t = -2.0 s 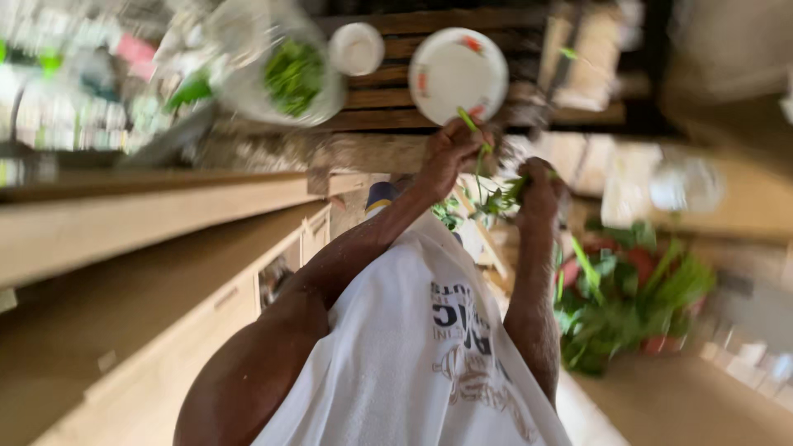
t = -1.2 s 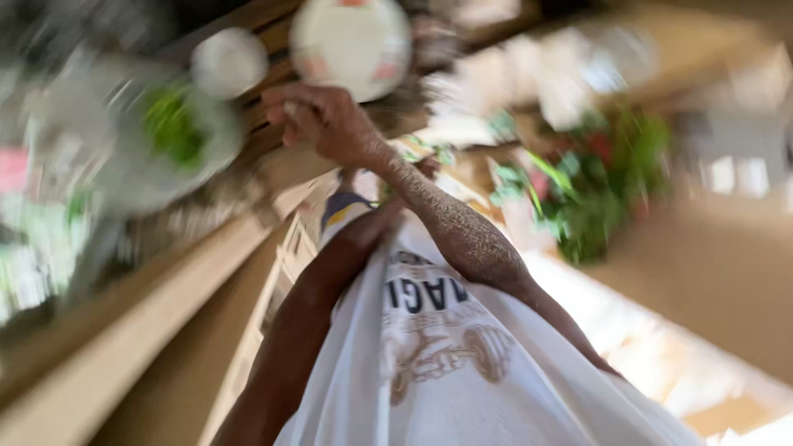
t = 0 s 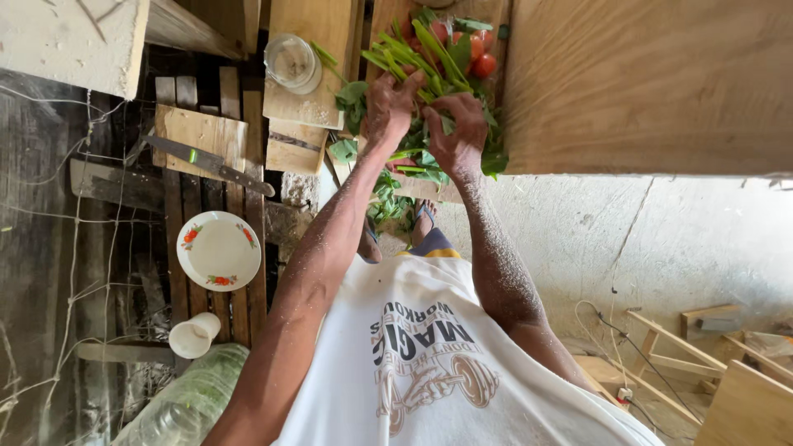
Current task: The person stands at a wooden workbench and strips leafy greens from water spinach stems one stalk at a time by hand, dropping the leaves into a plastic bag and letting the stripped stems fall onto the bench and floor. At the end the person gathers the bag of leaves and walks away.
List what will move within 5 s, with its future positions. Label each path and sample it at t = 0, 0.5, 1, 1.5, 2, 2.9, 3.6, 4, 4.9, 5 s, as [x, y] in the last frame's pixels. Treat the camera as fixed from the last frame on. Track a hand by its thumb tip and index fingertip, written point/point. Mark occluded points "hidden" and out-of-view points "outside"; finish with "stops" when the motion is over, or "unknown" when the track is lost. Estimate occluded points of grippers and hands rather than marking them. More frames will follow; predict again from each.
water spinach stalk: [409, 84] [380, 97] [314, 97] [288, 115] [289, 115] [262, 94] [264, 110] [238, 104] [275, 148] [279, 143]
left hand: [425, 67]/[422, 62] [362, 83]/[359, 74] [229, 92]/[207, 64] [221, 101]/[193, 77] [235, 94]/[204, 79] [201, 79]/[171, 71] [219, 85]/[192, 65] [180, 79]/[159, 59] [242, 123]/[229, 119] [248, 124]/[236, 124]
right hand: [432, 107]/[437, 97] [404, 142]/[419, 92] [422, 133]/[435, 93] [387, 149]/[387, 131] [374, 162]/[365, 164] [345, 150]/[343, 151] [349, 160]/[346, 150] [367, 173]/[362, 184] [363, 174]/[358, 174] [346, 182]/[341, 180]

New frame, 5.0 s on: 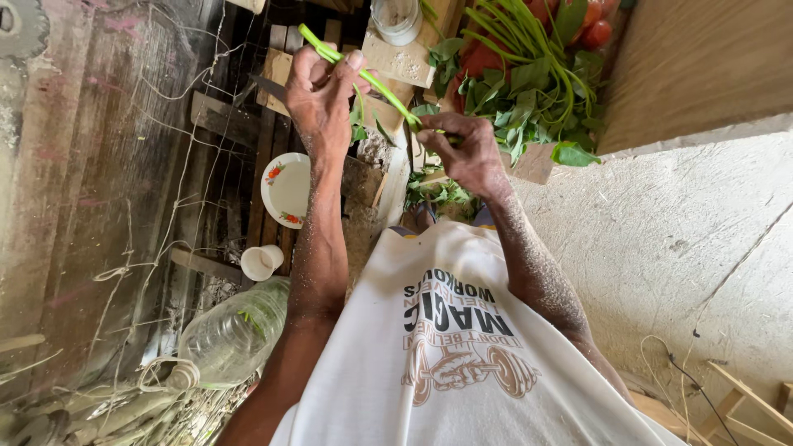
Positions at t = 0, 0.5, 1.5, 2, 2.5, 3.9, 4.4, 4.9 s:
water spinach stalk: [372, 82] [363, 79] [421, 154] [236, 311] hidden hidden hidden hidden
water spinach stalk: hidden hidden hidden hidden hidden [502, 39] [477, 64] [458, 55]
left hand: [348, 56]/[338, 56] [328, 60]/[318, 55] [377, 142]/[375, 141] [371, 218]/[367, 194] [408, 211]/[397, 190] [479, 18]/[481, 3] [450, 17]/[443, 10] outside
right hand: [426, 133]/[422, 132] [440, 121]/[435, 130] [414, 111]/[407, 117] [194, 296]/[200, 303] [243, 291]/[223, 291] [523, 100]/[523, 93] [502, 134]/[499, 122] [496, 131]/[486, 124]

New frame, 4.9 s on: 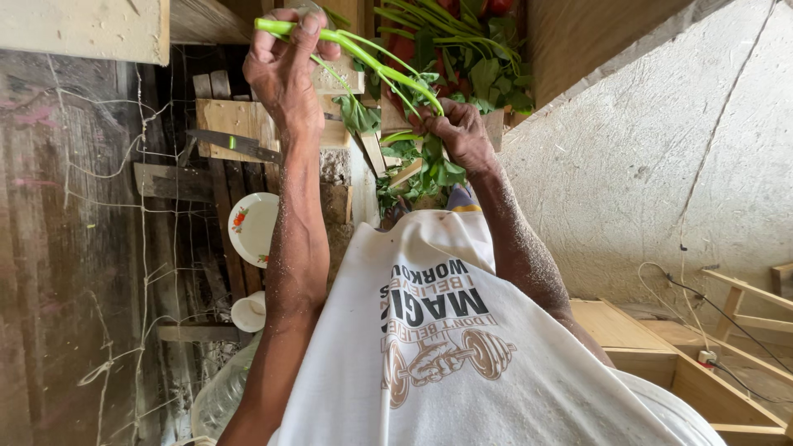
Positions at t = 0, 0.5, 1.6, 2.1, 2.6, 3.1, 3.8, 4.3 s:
water spinach stalk: [369, 62] [355, 58] [347, 57] [349, 55] [344, 70] [340, 74] [344, 80] [357, 84]
left hand: [307, 22]/[301, 15] [292, 17]/[279, 9] [275, 16]/[255, 1] [303, 24]/[285, 3] [313, 37]/[291, 10] [272, 29]/[256, 24] [297, 48]/[278, 41] [326, 51]/[305, 41]
right hand: [429, 122]/[419, 118] [432, 109]/[421, 112] [462, 109]/[450, 108] [429, 92]/[423, 73] [417, 90]/[415, 96] [435, 121]/[432, 122] [433, 101]/[423, 104] [405, 124]/[399, 118]

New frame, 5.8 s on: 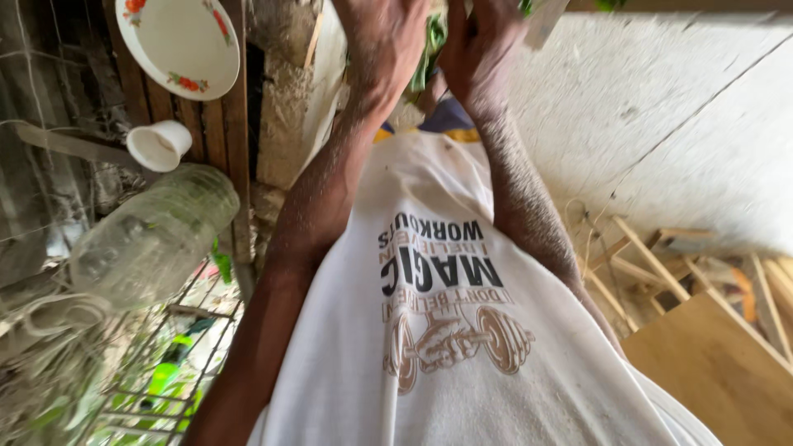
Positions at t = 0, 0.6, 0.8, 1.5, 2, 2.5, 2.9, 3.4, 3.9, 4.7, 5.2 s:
left hand: outside [391, 19]/[370, 5] [435, 23]/outside outside outside [348, 76]/[334, 67] [314, 88]/[308, 83] outside outside outside outside
right hand: outside outside outside outside outside [69, 222]/[88, 218] [105, 149]/[99, 152] outside outside outside outside

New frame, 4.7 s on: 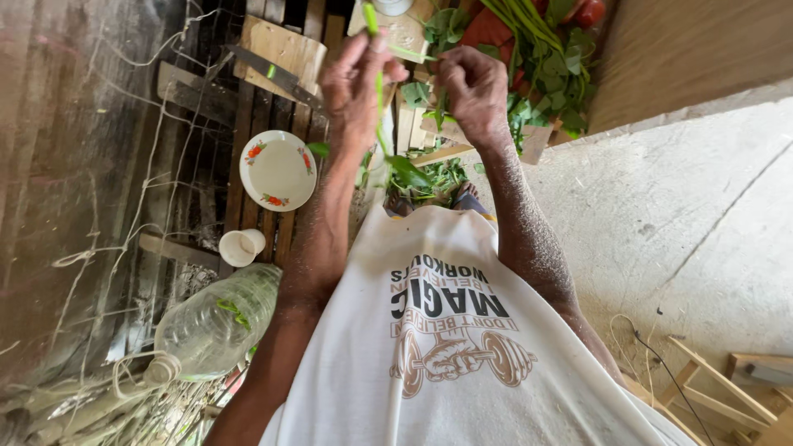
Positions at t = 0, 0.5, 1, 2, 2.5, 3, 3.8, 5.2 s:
water spinach stalk: [379, 93] [381, 77] [371, 83] [363, 74] [339, 58] [309, 52] [338, 62] [408, 124]
left hand: [377, 43]/[386, 32] [363, 30]/[363, 15] [316, 13]/outside [288, 6]/outside outside outside [275, 16]/outside [391, 121]/[392, 115]
right hand: [457, 64]/[443, 67] [398, 117]/[396, 113] [435, 109]/[427, 91] [437, 107]/[421, 107] [404, 120]/[401, 126] [442, 137]/[435, 136] [440, 85]/[429, 88] [438, 127]/[430, 135]

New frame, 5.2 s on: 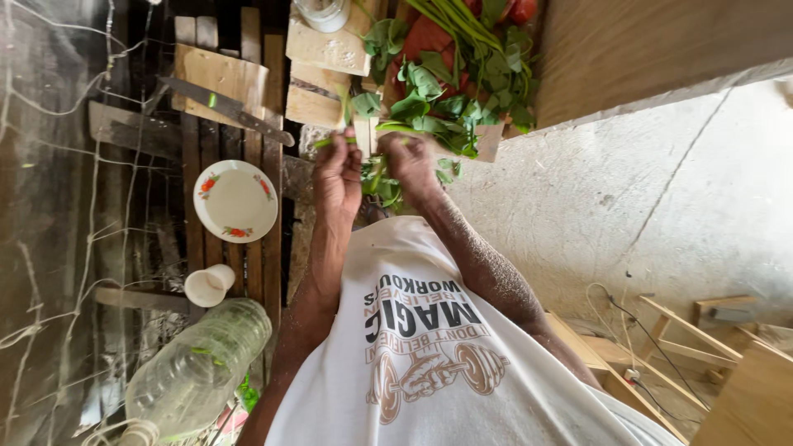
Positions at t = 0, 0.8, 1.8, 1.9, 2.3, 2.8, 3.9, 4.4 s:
water spinach stalk: [359, 136] [239, 296] hidden hidden hidden hidden hidden hidden
water spinach stalk: hidden hidden hidden hidden hidden outside hidden [385, 27]
left hand: [341, 137]/[341, 130] [270, 441]/[287, 426] [422, 297]/[424, 289] [423, 231]/[425, 227] [399, 119]/[403, 107] [449, 19]/outside outside outside
right hand: [390, 136]/[383, 144] [193, 304]/[207, 303] unknown

